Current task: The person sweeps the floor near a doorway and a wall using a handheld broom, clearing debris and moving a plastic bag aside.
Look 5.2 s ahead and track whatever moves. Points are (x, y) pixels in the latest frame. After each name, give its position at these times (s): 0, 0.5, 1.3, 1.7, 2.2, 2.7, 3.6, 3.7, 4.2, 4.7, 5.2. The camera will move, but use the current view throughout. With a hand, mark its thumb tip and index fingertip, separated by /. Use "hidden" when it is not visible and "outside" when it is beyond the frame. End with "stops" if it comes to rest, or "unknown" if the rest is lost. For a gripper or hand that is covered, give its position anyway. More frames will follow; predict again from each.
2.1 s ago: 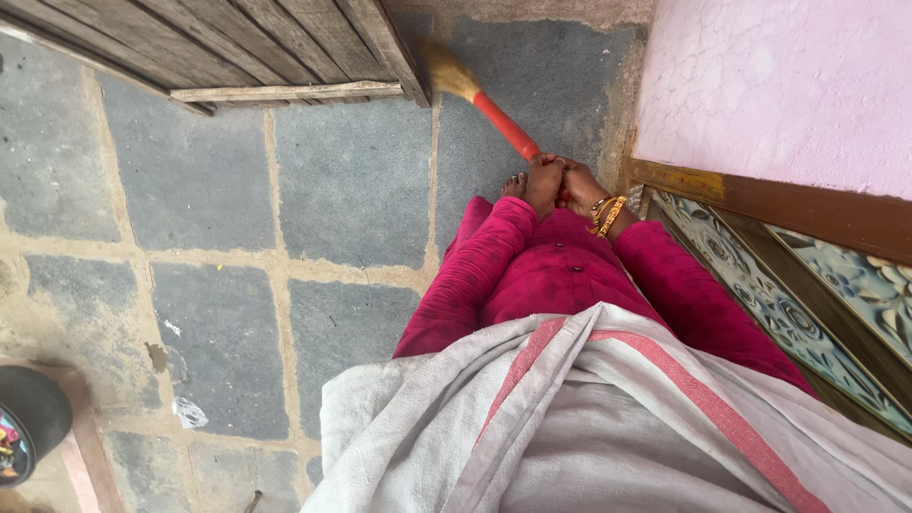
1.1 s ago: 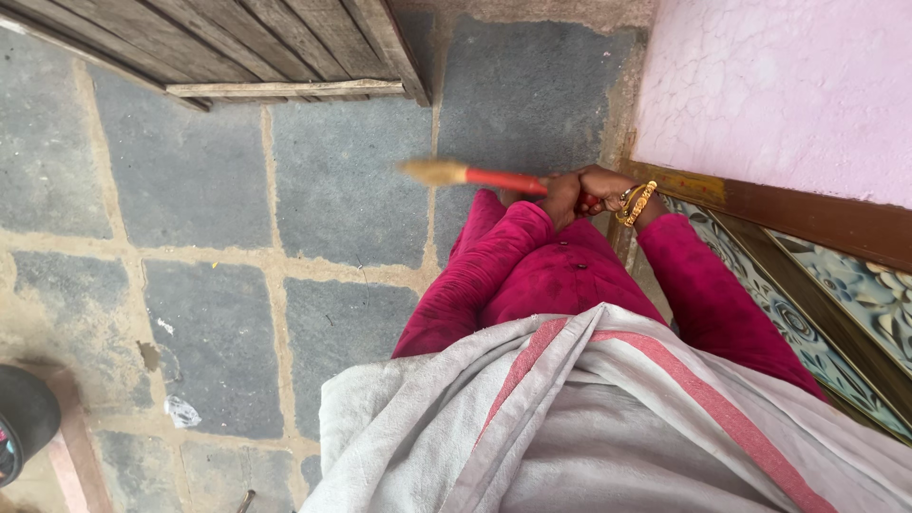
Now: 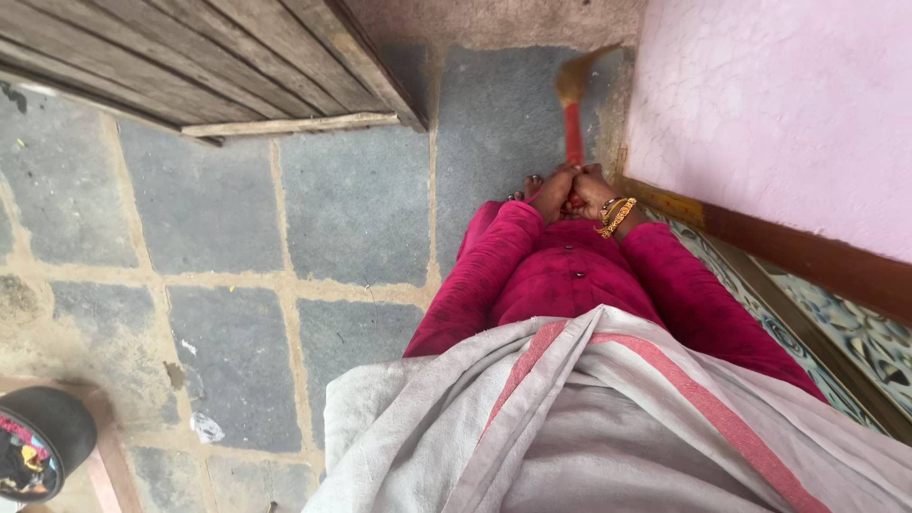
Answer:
grass broom with red handle: (571, 114) (514, 96) (571, 93) (534, 88) (545, 49) (577, 89) (567, 46) (601, 45) (550, 76) (521, 48) (563, 47)
left hand: (577, 166)/(584, 179) (560, 172)/(565, 168) (558, 151)/(567, 154) (552, 154)/(561, 149) (568, 145)/(576, 140) (568, 155)/(578, 158) (584, 144)/(595, 130) (587, 139)/(598, 136) (568, 138)/(578, 138) (567, 138)/(573, 127) (575, 120)/(585, 122)
right hand: (568, 179)/(571, 170) (554, 181)/(557, 163) (559, 159)/(554, 159) (547, 159)/(543, 154) (562, 150)/(559, 139) (562, 167)/(558, 162) (575, 150)/(572, 140) (585, 136)/(576, 135) (557, 154)/(551, 152) (561, 141)/(551, 139) (560, 128)/(571, 121)

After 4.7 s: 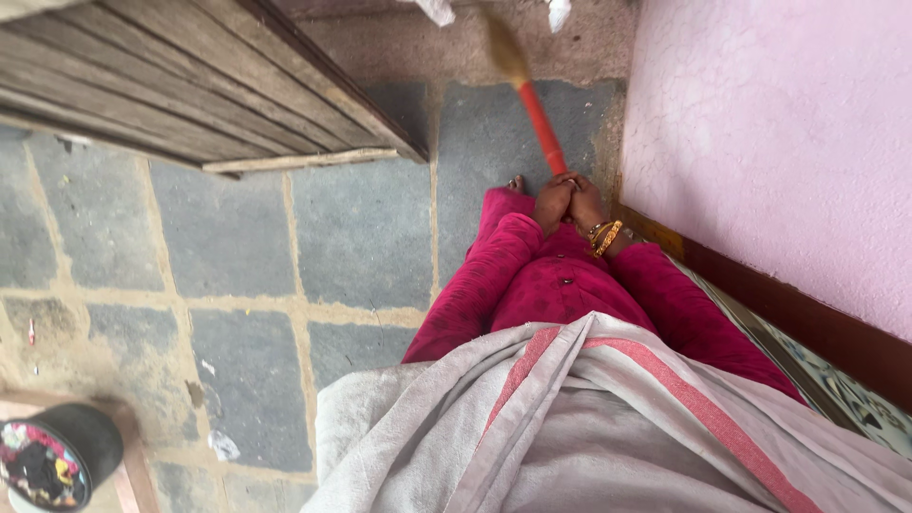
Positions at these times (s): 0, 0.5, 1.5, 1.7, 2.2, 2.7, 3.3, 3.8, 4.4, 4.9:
grass broom with red handle: (530, 97) (570, 97) (539, 3) outside outside outside outside outside outside outside
left hand: (573, 178)/(580, 169) (582, 162)/(592, 165) (572, 84)/(563, 71) (564, 72)/(554, 47) (551, 28)/(542, 38) (553, 9)/(558, 19) (548, 34)/(553, 42) (548, 63)/(550, 65) (553, 72)/(557, 76) (546, 50)/(550, 53)
right hand: (568, 181)/(558, 179) (567, 169)/(578, 163) (563, 86)/(567, 78) (552, 77)/(563, 66) (534, 33)/(533, 23) (543, 22)/(543, 12) (539, 34)/(542, 28) (542, 68)/(552, 57) (542, 79)/(549, 64) (534, 59)/(535, 44)

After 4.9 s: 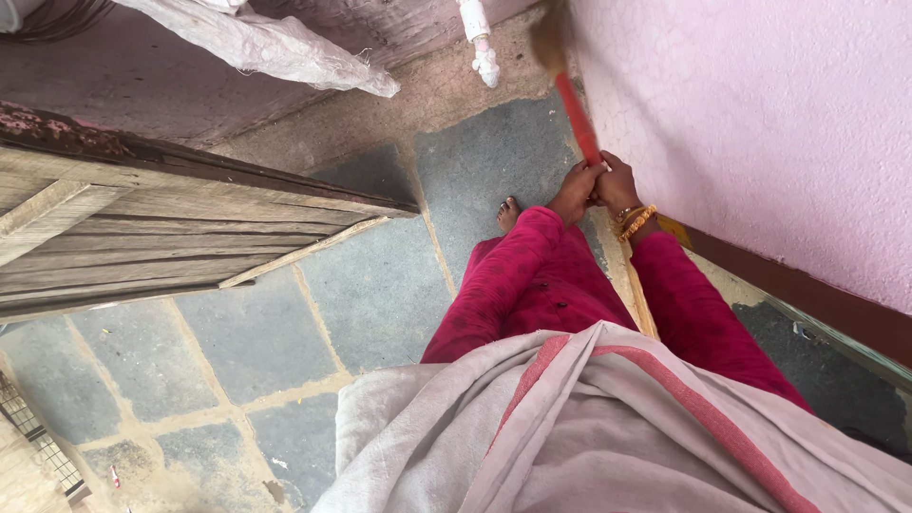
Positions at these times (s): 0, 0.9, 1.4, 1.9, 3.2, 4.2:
grass broom with red handle: (566, 90) (550, 86) (550, 92) (581, 108) (570, 143) (592, 143)
left hand: (605, 163)/(605, 160) (605, 173)/(603, 165) (599, 166)/(601, 169) (622, 205)/(610, 197) (631, 199)/(632, 194) (652, 208)/(650, 199)
right hand: (594, 173)/(587, 156) (595, 178)/(594, 159) (589, 177)/(588, 153) (615, 214)/(617, 194) (626, 204)/(622, 192) (664, 212)/(668, 189)

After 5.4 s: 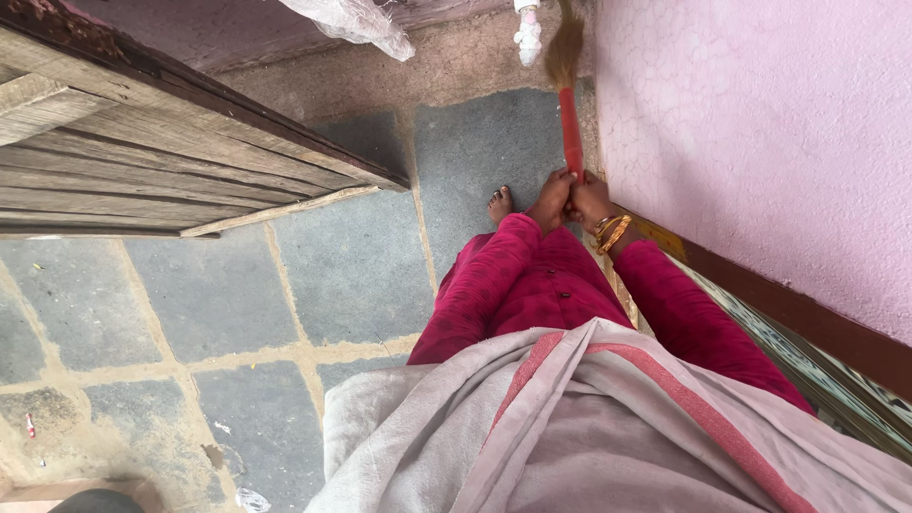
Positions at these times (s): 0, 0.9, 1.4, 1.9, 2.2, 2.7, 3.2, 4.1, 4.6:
grass broom with red handle: (566, 101) (561, 118) (571, 142) (564, 161) (580, 170) (585, 179) (539, 174) (544, 168) (576, 147)
left hand: (575, 172)/(572, 167) (582, 216)/(581, 206) (577, 216)/(567, 197) (578, 227)/(576, 218) (597, 237)/(600, 236) (604, 234)/(610, 240) (593, 225)/(586, 221) (616, 205)/(608, 204) (598, 171)/(610, 180)
right hand: (571, 184)/(566, 177) (568, 223)/(565, 208) (569, 220)/(565, 216) (574, 230)/(569, 231) (599, 239)/(591, 238) (591, 252)/(586, 247) (592, 228)/(581, 234) (616, 220)/(600, 214) (610, 197)/(602, 197)

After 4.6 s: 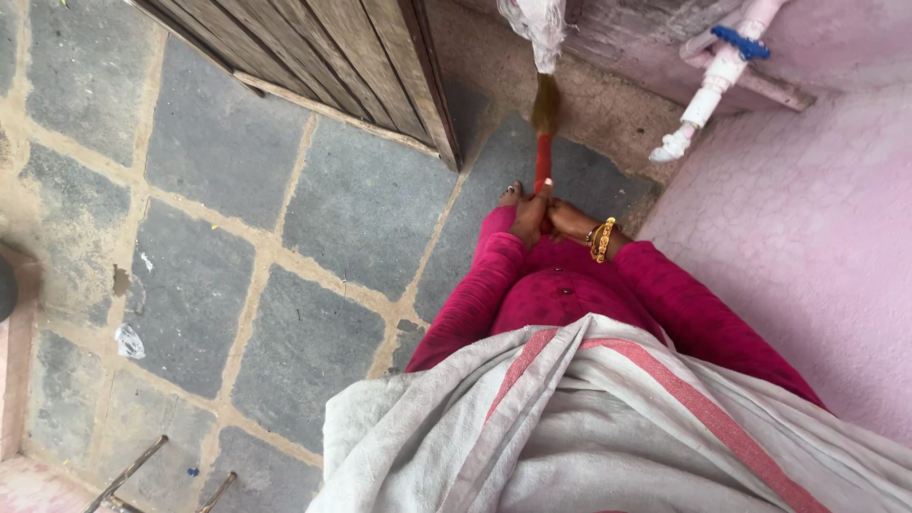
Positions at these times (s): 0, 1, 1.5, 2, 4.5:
grass broom with red handle: (544, 144) (558, 107) (559, 90) (574, 96) (596, 90)
white printed plastic bag: (536, 24) outside outside outside hidden
left hand: (548, 178)/(554, 192) (542, 132)/(542, 145) (547, 123)/(521, 102) (596, 60)/(586, 67) (607, 99)/(590, 85)
right hand: (545, 206)/(540, 203) outside outside outside outside

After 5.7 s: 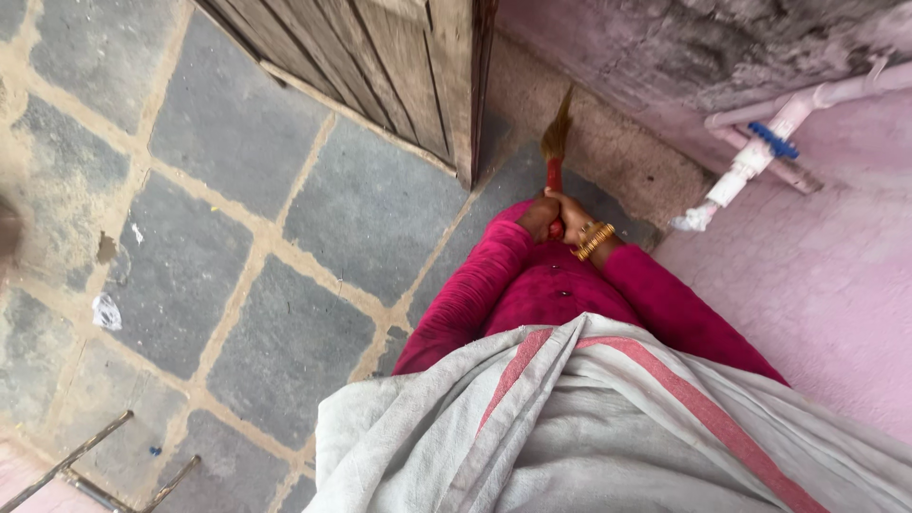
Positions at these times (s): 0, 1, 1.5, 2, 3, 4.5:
grass broom with red handle: (554, 167) (587, 207) (583, 177) (546, 132) (571, 138) (615, 183)
left hand: (558, 195)/(566, 202) (575, 221)/(580, 232) (560, 205)/(566, 212) (574, 197)/(573, 191) (587, 205)/(583, 202) (589, 203)/(594, 210)
right hand: (545, 184)/(536, 199) (567, 212)/(564, 224) (550, 200)/(554, 207) (564, 197)/(561, 183) (578, 201)/(576, 195) (583, 199)/(577, 204)

